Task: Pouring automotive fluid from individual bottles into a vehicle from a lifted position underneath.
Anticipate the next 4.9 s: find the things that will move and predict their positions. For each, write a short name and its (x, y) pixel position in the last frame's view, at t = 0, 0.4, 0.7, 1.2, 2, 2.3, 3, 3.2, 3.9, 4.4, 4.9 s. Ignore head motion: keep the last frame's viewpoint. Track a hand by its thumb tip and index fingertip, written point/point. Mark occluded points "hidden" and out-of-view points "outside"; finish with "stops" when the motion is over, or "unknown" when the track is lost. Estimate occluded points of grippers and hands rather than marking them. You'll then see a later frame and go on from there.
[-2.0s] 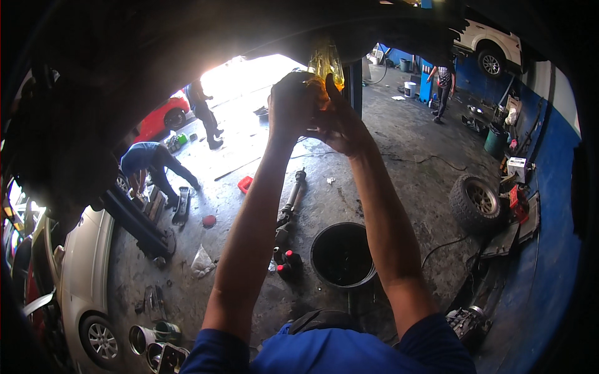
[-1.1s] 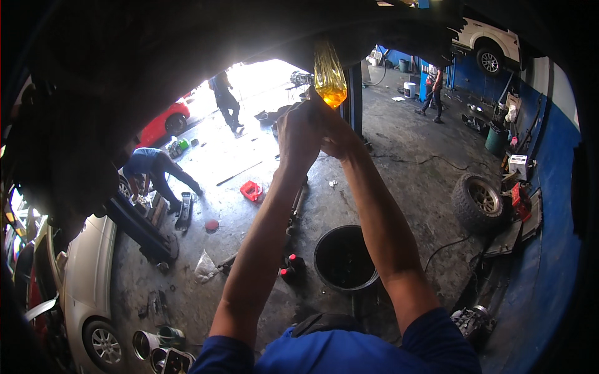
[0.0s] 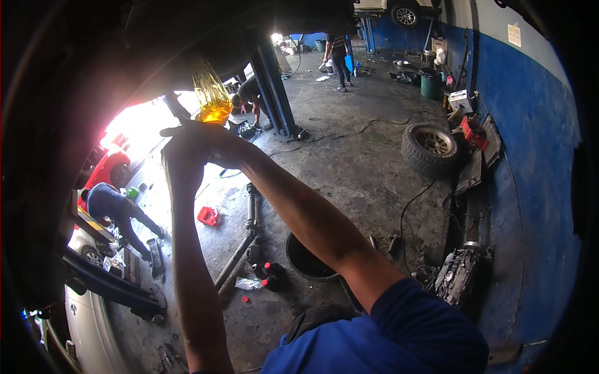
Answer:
amber oil-coated plastic bag: (212, 97) (211, 93) (206, 91) (194, 84) (190, 67) (195, 69) (197, 70) (197, 69) (181, 111) (191, 119) (221, 134)
left hand: (200, 144)/(200, 137) (212, 146)/(214, 147) (207, 147)/(205, 149) (178, 137)/(181, 130) (177, 129)/(187, 125) (178, 119)/(189, 113) (174, 125)/(181, 116) (176, 131)/(186, 123) (174, 155)/(179, 145) (179, 173)/(189, 169) (192, 127)/(179, 123)
right hand: (184, 147)/(170, 131) (189, 120)/(173, 126) (184, 104)/(168, 121) (165, 110)/(153, 107) (163, 81)/(156, 81) (165, 67)/(158, 69) (162, 93)/(157, 88) (173, 72)/(167, 72) (170, 58)/(165, 65) (172, 55)/(166, 62) (193, 69)/(184, 82)

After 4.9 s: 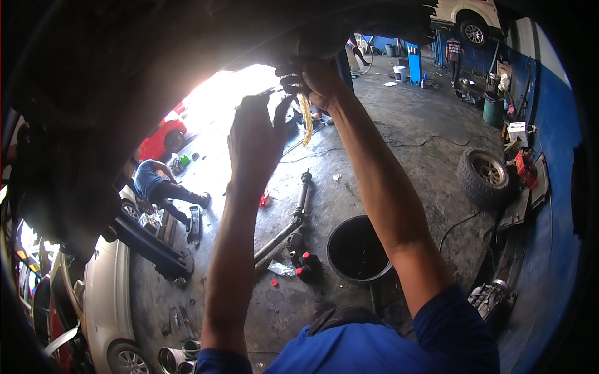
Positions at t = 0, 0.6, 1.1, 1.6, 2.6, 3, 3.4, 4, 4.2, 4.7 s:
amber oil-coated plastic bag: (306, 114) (323, 121) (328, 127) (339, 139) (447, 227) (441, 319) (427, 358) outside outside hidden
left hand: (287, 100)/(271, 94) (293, 43)/(288, 35) (285, 55)/(283, 50) (261, 64)/(265, 63) (238, 76)/(245, 81) (290, 208)/(284, 220) (255, 342)/(249, 351) (271, 311)/(268, 314) (273, 320)/(268, 323) (244, 316)/(240, 316)
right hand: (288, 48)/(275, 59) (282, 49)/(278, 63) (284, 59)/(281, 71) (297, 60)/(290, 66) (445, 246)/(441, 252) (431, 329)/(428, 332) (408, 359)/(408, 362) outside outside (382, 371)/(380, 372)

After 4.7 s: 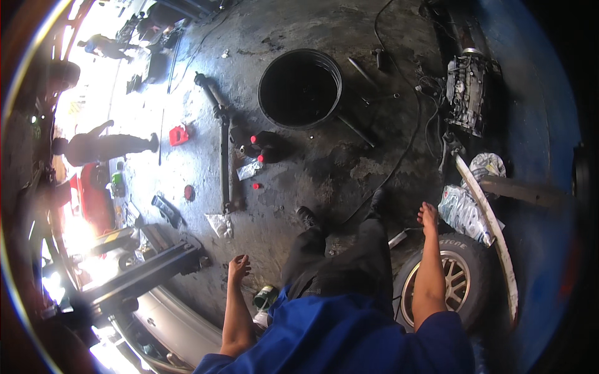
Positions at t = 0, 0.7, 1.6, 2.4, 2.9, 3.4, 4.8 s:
clear empty plastic bag: hidden (232, 158) (232, 158) (232, 158) (234, 166) (238, 164) (222, 188)
left hand: (248, 254)/(248, 255) (221, 250)/(223, 248) (228, 194)/(230, 194) (218, 217)/(211, 212) (219, 220)/(213, 217) (223, 223)/(217, 220) (224, 187)/(233, 184)
right hand: (423, 201)/(422, 202) (313, 196)/(316, 195) (267, 176)/(271, 174) (245, 156)/(247, 151) (243, 154)/(242, 150) (246, 154)/(246, 148) (226, 168)/(228, 167)

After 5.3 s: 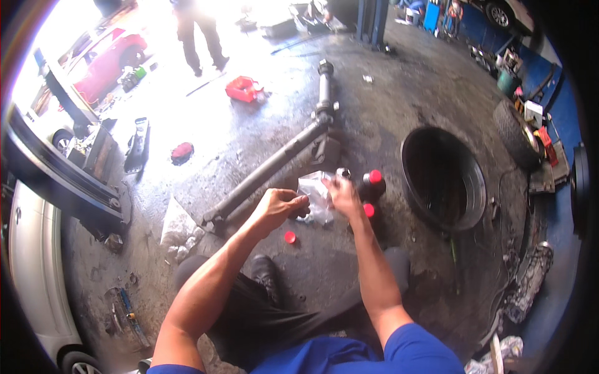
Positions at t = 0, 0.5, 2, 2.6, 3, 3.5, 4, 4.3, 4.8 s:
clear empty plastic bag: (315, 194) (302, 209) (338, 188) (323, 199) (306, 196) (310, 199) (289, 194) (293, 212) (309, 207)
left hand: (306, 196)/(306, 204) (305, 184)/(296, 199) (301, 193)/(303, 191) (291, 189)/(292, 186) (294, 186)/(302, 181) (289, 183)/(293, 164) (241, 154)/(245, 142) (272, 182)/(271, 160) (308, 193)/(300, 196)
right hand: (323, 178)/(329, 186) (302, 199)/(301, 198) (380, 174)/(373, 170) (368, 183)/(373, 172) (306, 197)/(315, 172) (321, 180)/(318, 183) (323, 206)/(320, 207) (318, 207)/(313, 206) (316, 200)/(312, 192)

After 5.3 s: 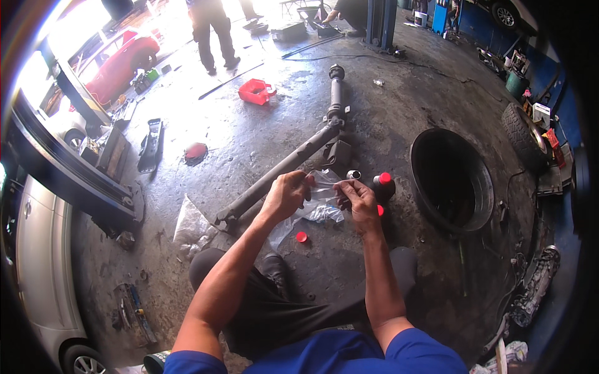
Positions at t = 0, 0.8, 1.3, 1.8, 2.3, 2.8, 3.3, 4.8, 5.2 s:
clear empty plastic bag: (314, 199) (317, 206) (317, 209) (319, 208) (330, 196) (330, 194) (323, 219) (325, 222) (324, 213)
left hand: (311, 177)/(311, 186) (319, 188)/(315, 185) (324, 190)/(315, 186) (320, 193)/(313, 192) (315, 192)/(314, 187) (318, 188)/(319, 178) (325, 192)/(316, 194) (325, 193)/(320, 196) (327, 198)/(319, 200)
right hand: (343, 183)/(335, 187) (335, 189)/(331, 192) (331, 194)/(332, 197) (328, 195)/(326, 200) (325, 199)/(326, 202) (323, 195)/(319, 194) (319, 199)/(323, 198) (330, 195)/(329, 194) (327, 197)/(328, 195)

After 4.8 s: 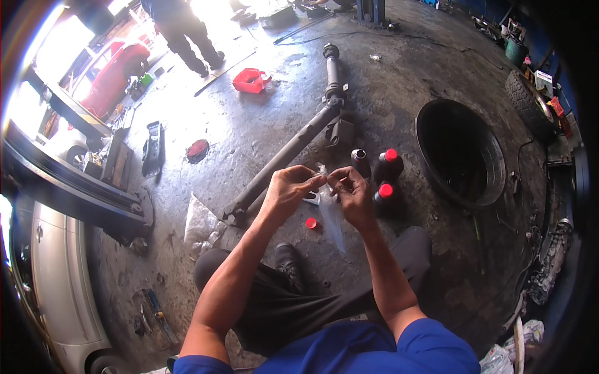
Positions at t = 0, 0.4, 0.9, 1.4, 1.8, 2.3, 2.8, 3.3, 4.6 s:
clear empty plastic bag: (328, 208) (327, 198) (339, 202) (333, 180) (326, 198) (326, 202) (332, 182) (327, 182) (328, 186)
left hand: (325, 178)/(320, 181) (328, 182)/(321, 185) (327, 180)/(324, 181) (331, 193)/(332, 182) (327, 175)/(324, 172) (324, 174)/(319, 169) (328, 177)/(324, 178) (318, 171)/(316, 173) (322, 173)/(322, 157)
right hand: (332, 178)/(331, 178) (328, 181)/(329, 179) (338, 176)/(337, 176) (339, 176)/(334, 178) (346, 180)/(338, 184) (339, 179)/(337, 182) (331, 184)/(333, 185) (344, 174)/(336, 177) (334, 181)/(335, 179)

